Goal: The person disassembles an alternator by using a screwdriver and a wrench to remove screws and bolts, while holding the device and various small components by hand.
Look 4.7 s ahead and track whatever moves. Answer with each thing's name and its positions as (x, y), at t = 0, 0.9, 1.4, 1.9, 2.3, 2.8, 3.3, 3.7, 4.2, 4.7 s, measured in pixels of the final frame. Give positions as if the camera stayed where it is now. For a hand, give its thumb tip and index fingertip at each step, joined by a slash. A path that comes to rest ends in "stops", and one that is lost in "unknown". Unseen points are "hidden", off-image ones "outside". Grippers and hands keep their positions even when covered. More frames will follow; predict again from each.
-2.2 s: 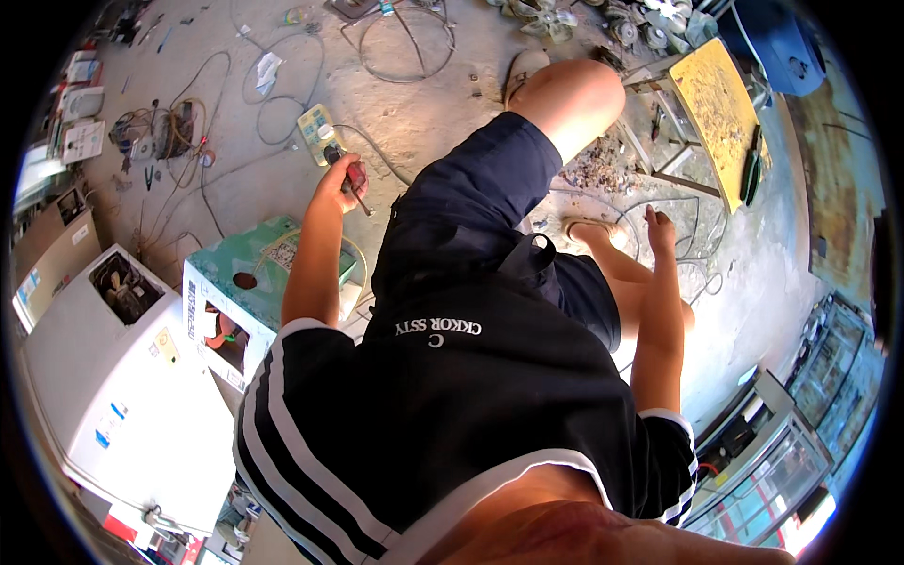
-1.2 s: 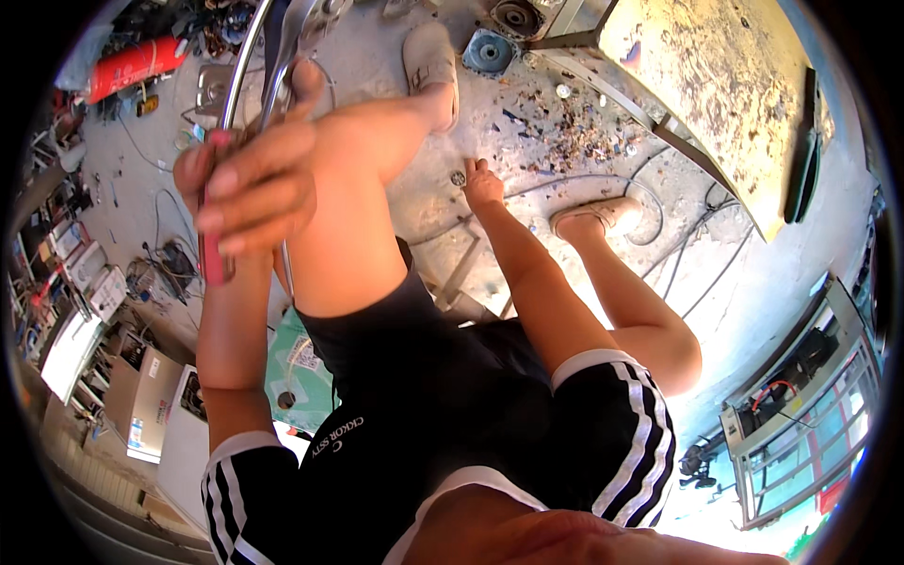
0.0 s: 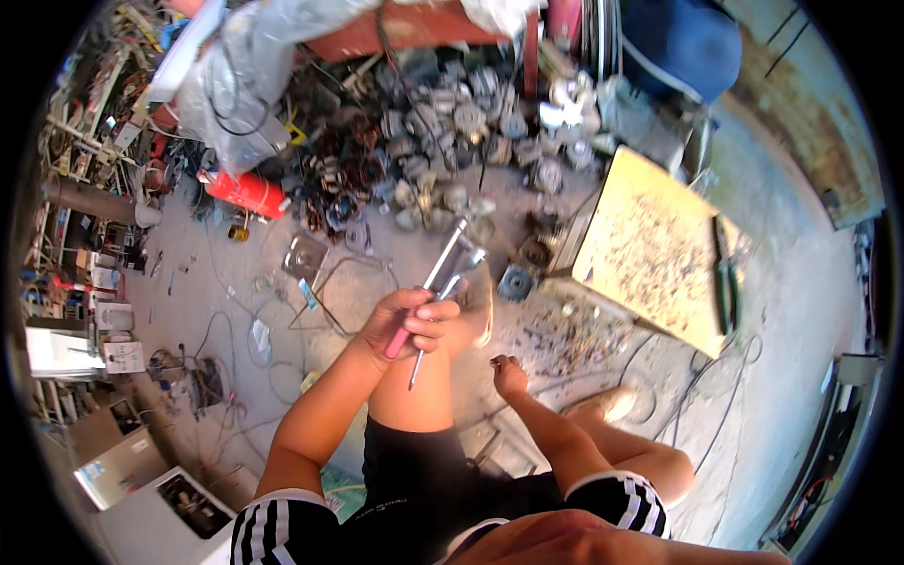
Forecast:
black-handled screwdriver: (435, 299) (437, 269) (468, 260) (623, 340) (609, 353) (598, 363) (591, 369) (597, 363) (618, 369) (731, 360)
red-handled socket driver: (422, 294) (428, 285) (466, 281) (601, 397) (588, 394) (578, 392) (593, 384) (594, 382) (611, 394) (707, 384)
ratchet wrench with dark grip: (446, 290) (450, 267) (479, 264) (624, 364) (614, 369) (607, 373) (602, 375) (602, 371) (616, 380) (717, 373)
crumpled white tissue: hidden hidden hidden hidden hidden hidden hidden outside (489, 147) (611, 153)
left hand: (420, 294)/(463, 284) (430, 269)/(463, 261) (470, 254)/(480, 263) (609, 398)/(600, 345) (594, 409)/(603, 360) (282, 24)/(283, 16) outside outside (477, 145)/(483, 129) (611, 172)/(606, 158)
right hand: (497, 364)/(496, 360) outside (586, 287)/(577, 286) (647, 375)/(580, 369) (614, 349)/(582, 325) (594, 353)/(579, 358) (611, 347)/(596, 352) (611, 338)/(594, 346) (625, 351)/(608, 358) (741, 349)/(721, 348)

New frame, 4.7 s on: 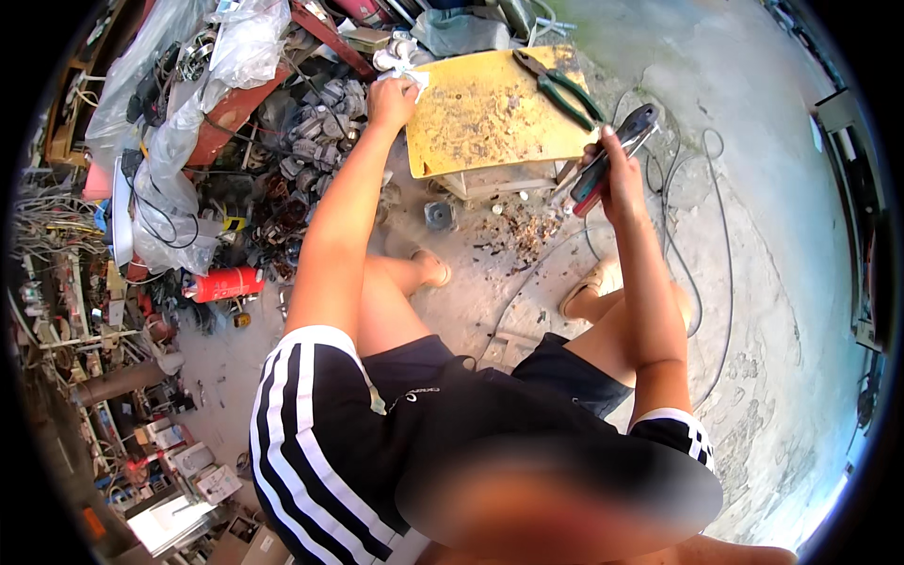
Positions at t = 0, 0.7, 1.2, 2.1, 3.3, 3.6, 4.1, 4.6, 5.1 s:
black-handled screwdriver: (610, 145) (628, 135) (634, 137) (639, 138) (637, 138) (639, 140) (644, 139) (644, 140) (637, 141)
red-handled socket driver: (605, 181) (617, 166) (625, 166) (627, 167) stops
ratchet wrench with dark grip: (606, 165) (622, 151) (627, 152) stops
crumpled white tissue: (410, 78) (399, 63) (420, 61) (448, 62) (453, 93) (444, 74) (541, 103) (489, 105) (469, 127)
left hand: (418, 90)/(411, 83) (407, 72)/(406, 66) (426, 62)/(422, 58) (450, 64)/(447, 59) (458, 96)/(454, 90) (446, 81)/(441, 75) (525, 99)/(528, 94) (470, 102)/(468, 94) (464, 136)/(462, 128)
right hand: (608, 128)/(593, 143) (633, 113)/(618, 125) (640, 115)/(626, 126) (643, 116)/(631, 127) (644, 117)/(634, 128) (643, 118)/(632, 128) (647, 117)/(634, 126) (649, 118)/(639, 129) (641, 120)/(629, 128)

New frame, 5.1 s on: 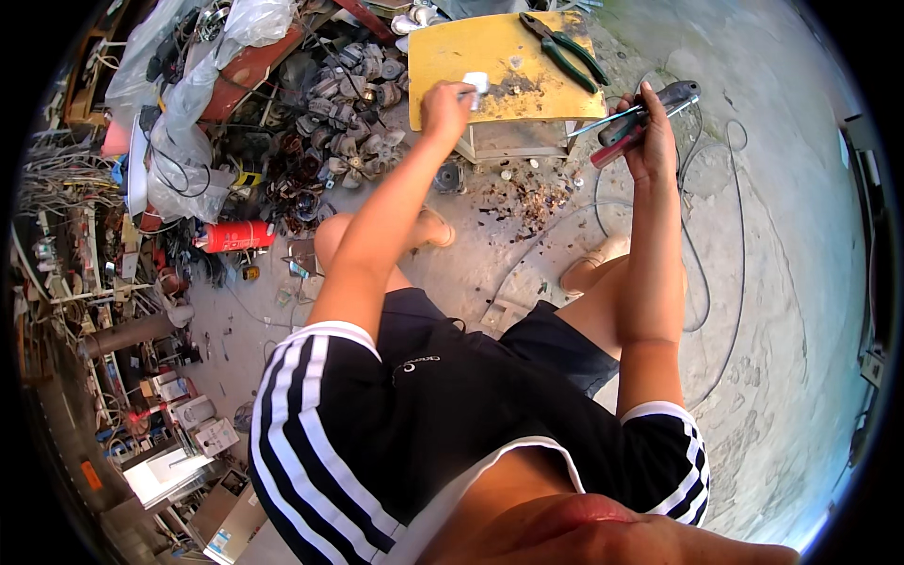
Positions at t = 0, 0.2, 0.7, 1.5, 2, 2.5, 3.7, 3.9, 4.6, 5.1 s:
crumpled white tissue: (475, 88) (421, 79) (451, 81) (440, 79) (465, 59) (501, 34) (463, 34) (528, 55) (548, 85) (469, 99)
left hand: (469, 96)/(468, 88) (425, 88)/(422, 81) (446, 96)/(444, 89) (449, 87)/(442, 80) (470, 66)/(467, 61) (501, 42)/(501, 37) (466, 40)/(466, 35) (523, 61)/(525, 56) (534, 86)/(535, 80) (471, 110)/(468, 101)
right hand: (646, 86)/(634, 94) (649, 89)/(638, 96) (643, 86)/(633, 93) (645, 86)/(635, 95) (650, 87)/(640, 96) (655, 88)/(647, 99) (662, 92)/(652, 103) (657, 90)/(646, 99) (659, 89)/(650, 99) (661, 93)/(652, 104)

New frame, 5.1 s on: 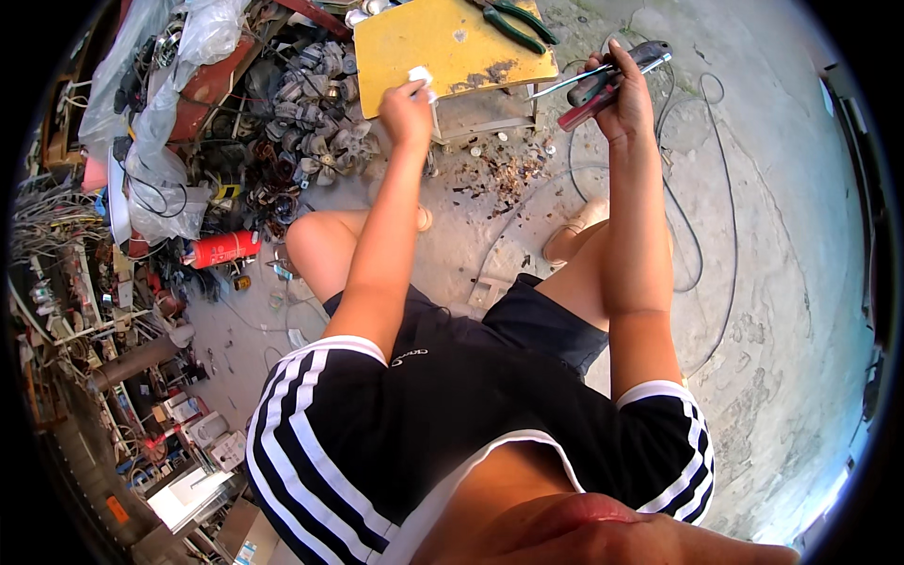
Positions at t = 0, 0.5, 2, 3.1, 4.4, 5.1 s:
black-handled screwdriver: (607, 66) (606, 65) (672, 93) (691, 93) (517, 63) (482, 11)
red-handled socket driver: (602, 99) (601, 98) (666, 119) (674, 117) (545, 95) (522, 26)
ratchet wrench with dark grip: (605, 82) (602, 81) (678, 105) (696, 104) (530, 84) (501, 10)
crumpled white tissue: (421, 79) (451, 55) (487, 66) (486, 57) (566, 162) (566, 162)
left hand: (424, 90)/(421, 82) (457, 61)/(455, 55) (485, 77)/(485, 70) (484, 68)/(489, 65) (363, 121)/(357, 106) (283, 109)/(279, 109)
right hand: (612, 42)/(606, 55) (614, 41)/(607, 53) (685, 71)/(672, 77) (707, 74)/(696, 79) (506, 66)/(524, 81) (483, 14)/outside

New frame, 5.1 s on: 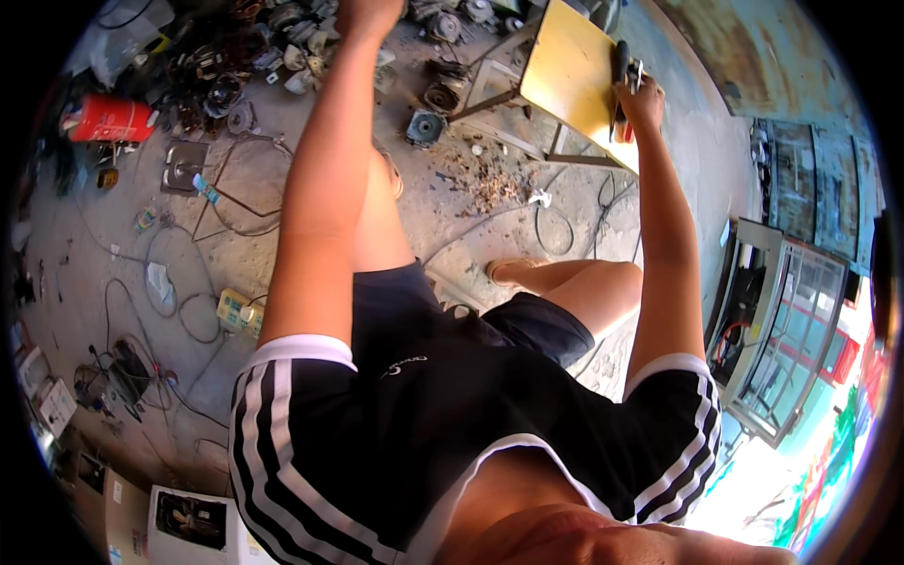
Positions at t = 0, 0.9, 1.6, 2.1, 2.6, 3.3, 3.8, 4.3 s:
gray ribbed alternator motor: hidden hidden (294, 1) outside (289, 2) (448, 28) (592, 60) (599, 59)
left hand: outside (393, 27)/(374, 29) (295, 1)/(281, 20) outside/(287, 11) (282, 2)/(283, 18) (434, 9)/(422, 10) (601, 75)/(564, 25) (595, 17)/outside
right hand: (617, 81)/(642, 82) (515, 172)/(509, 161) (494, 194)/(495, 171) (488, 192)/(485, 170) (496, 192)/(492, 167) (480, 200)/(484, 180) (504, 181)/(506, 171) (504, 180)/(510, 164)

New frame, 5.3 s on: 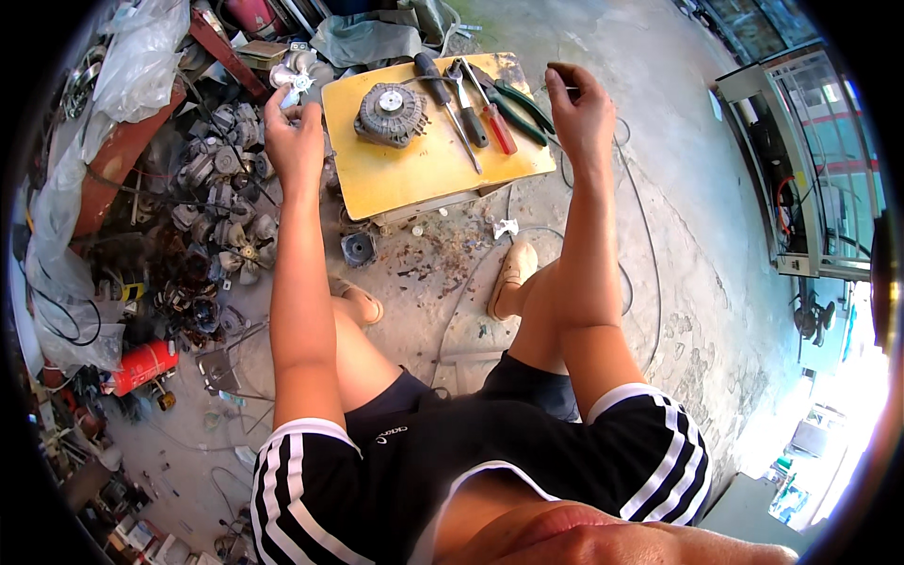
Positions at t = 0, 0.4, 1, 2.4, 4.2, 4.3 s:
ratchet wrench with dark grip: (468, 107) (468, 107) (468, 107) (524, 54) (469, 68) (466, 67)
gray ribbed alternator motor: (391, 114) (391, 114) (391, 114) (389, 115) (375, 86) (378, 85)
left hand: (310, 103)/(289, 89) (322, 107)/(301, 91) (347, 107)/(328, 91) (417, 145)/(347, 115) (357, 110)/(378, 100) (358, 111)/(378, 100)
right hand: (552, 69)/(554, 67) (553, 93)/(569, 79) (555, 102)/(565, 87) (508, 83)/(529, 78) (469, 89)/(466, 63) (468, 90)/(465, 62)

